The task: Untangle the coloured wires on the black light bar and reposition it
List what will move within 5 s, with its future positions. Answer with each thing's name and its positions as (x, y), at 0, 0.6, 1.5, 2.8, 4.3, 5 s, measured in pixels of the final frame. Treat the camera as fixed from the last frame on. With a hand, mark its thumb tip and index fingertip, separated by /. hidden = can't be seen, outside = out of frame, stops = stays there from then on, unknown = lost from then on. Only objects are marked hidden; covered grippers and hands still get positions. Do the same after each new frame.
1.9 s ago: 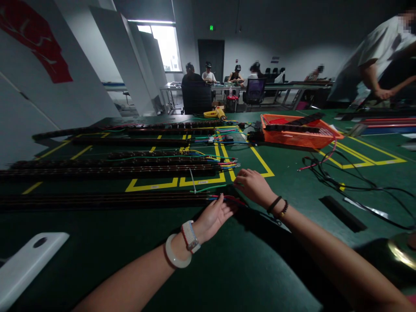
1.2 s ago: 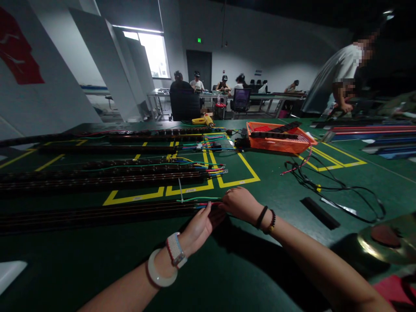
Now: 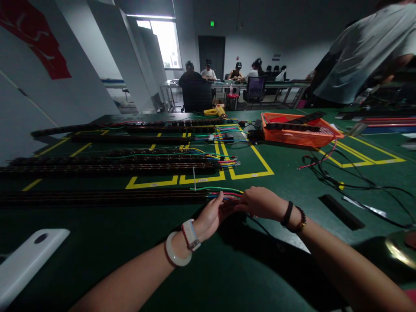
left hand: (224, 192)/(234, 198) (236, 201)/(244, 216) (233, 198)/(243, 209) (224, 193)/(231, 198) (226, 193)/(234, 198) (226, 195)/(232, 203)
right hand: (237, 206)/(246, 208) (239, 200)/(248, 196) (227, 197)/(231, 199) (235, 204)/(236, 208) (234, 193)/(243, 196) (233, 214)/(246, 211)

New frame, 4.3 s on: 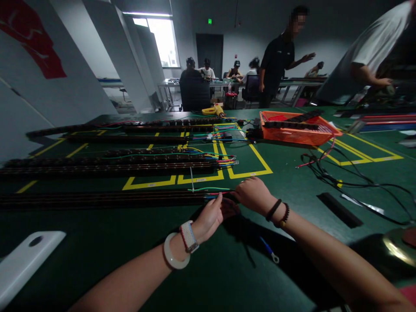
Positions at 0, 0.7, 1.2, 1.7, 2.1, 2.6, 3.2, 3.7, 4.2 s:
bundle of coloured wires on black light bar: (226, 195) (227, 199) (229, 196) (230, 196) (224, 195) (225, 196) (222, 196) (217, 197) (224, 198)
left hand: (224, 193)/(232, 198) (224, 195)/(230, 203) (226, 193)/(237, 210) (231, 198)/(236, 216) (233, 199)/(237, 217) (232, 197)/(238, 218) (227, 194)/(236, 205) (224, 196)/(226, 197) (223, 194)/(227, 197)
right hand: (233, 192)/(242, 195) (232, 213)/(244, 210) (240, 203)/(250, 208) (236, 203)/(249, 197) (225, 197)/(225, 189) (226, 201)/(227, 200) (227, 197)/(232, 200) (227, 202)/(228, 204) (232, 201)/(237, 202)

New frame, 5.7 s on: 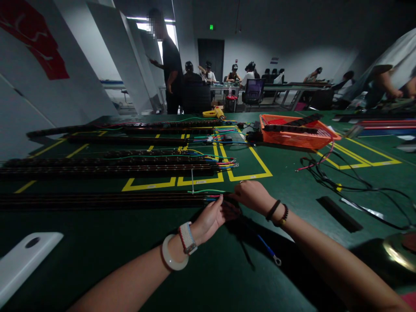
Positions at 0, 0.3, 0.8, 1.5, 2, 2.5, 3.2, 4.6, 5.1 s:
bundle of coloured wires on black light bar: (227, 198) (229, 202) (228, 201) (229, 199) (225, 198) (223, 200) (217, 199) (226, 199) (228, 202)
left hand: (226, 197)/(231, 200) (225, 197)/(232, 205) (224, 198)/(229, 204) (234, 203)/(236, 215) (234, 202)/(241, 220) (234, 203)/(240, 220) (223, 196)/(227, 200) (223, 193)/(232, 200) (225, 197)/(231, 202)
right hand: (230, 195)/(240, 197) (228, 196)/(240, 198) (233, 212)/(239, 212) (235, 204)/(248, 199) (225, 198)/(226, 188) (223, 201)/(228, 204) (227, 203)/(227, 204) (237, 200)/(240, 205) (234, 190)/(237, 191)

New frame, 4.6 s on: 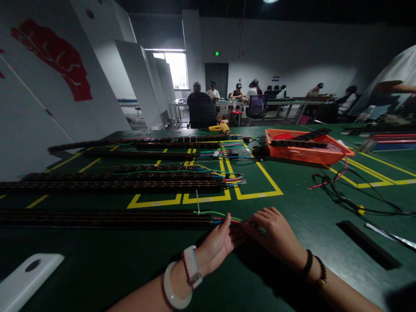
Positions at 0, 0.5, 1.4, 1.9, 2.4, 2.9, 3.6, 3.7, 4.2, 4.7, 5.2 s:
bundle of coloured wires on black light bar: (235, 221) (237, 225) (237, 222) (237, 223) (237, 223) (237, 221) (234, 221) (233, 220) (231, 221) (226, 222) (237, 227)
left hand: (232, 215)/(241, 222) (233, 219)/(241, 226) (233, 219)/(239, 225) (234, 220)/(242, 226) (234, 218)/(243, 226) (247, 231)/(251, 248) (248, 231)/(254, 251) (248, 231)/(254, 251) (246, 231)/(253, 238) (236, 218)/(235, 226) (235, 218)/(240, 224)
right hand: (247, 223)/(251, 228) (244, 210)/(247, 211) (245, 220)/(253, 226) (246, 223)/(252, 225) (244, 232)/(249, 235) (248, 229)/(252, 236) (237, 223)/(236, 215) (234, 224)/(235, 220) (235, 222)/(240, 226) (237, 232)/(234, 229) (243, 235)/(239, 225)

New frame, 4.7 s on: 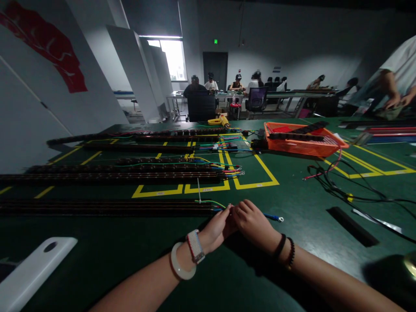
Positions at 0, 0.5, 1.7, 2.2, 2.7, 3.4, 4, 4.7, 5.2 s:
bundle of coloured wires on black light bar: (225, 209) (235, 212) (239, 211) (237, 210) (238, 209) (238, 211) (240, 212) (240, 210) (232, 208)
left hand: (235, 205)/(234, 212) (233, 205)/(238, 210) (234, 206)/(241, 211) (235, 208)/(242, 211) (235, 207)/(242, 209) (234, 207)/(243, 211) (233, 206)/(245, 213) (244, 216)/(249, 240) (246, 217)/(249, 240)
right hand: (235, 217)/(233, 215) (241, 219)/(237, 211) (248, 203)/(248, 205) (242, 231)/(240, 214) (244, 209)/(243, 209) (249, 205)/(249, 207) (254, 223)/(260, 229) (254, 219)/(262, 221) (233, 208)/(233, 204)

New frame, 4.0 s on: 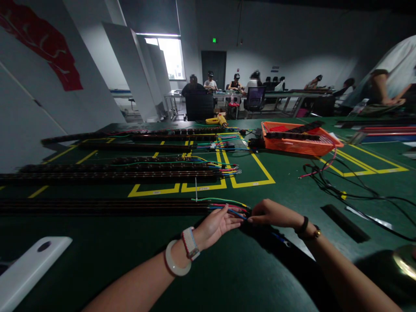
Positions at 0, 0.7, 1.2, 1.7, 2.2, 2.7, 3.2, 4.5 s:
bundle of coloured wires on black light bar: (236, 211) (236, 208) (228, 206) (226, 207) (226, 206) (223, 207) (224, 207) (233, 208)
left hand: (229, 205)/(240, 211) (240, 214)/(244, 237) (241, 215)/(245, 238) (241, 216)/(244, 237) (233, 205)/(247, 222) (224, 204)/(228, 208) (229, 204)/(233, 206) (226, 202)/(236, 208)
right hand: (249, 221)/(256, 226) (249, 217)/(257, 219) (229, 206)/(229, 202) (226, 211)/(230, 210) (230, 206)/(231, 209) (228, 211)/(229, 214) (228, 225)/(223, 210) (238, 202)/(238, 198)

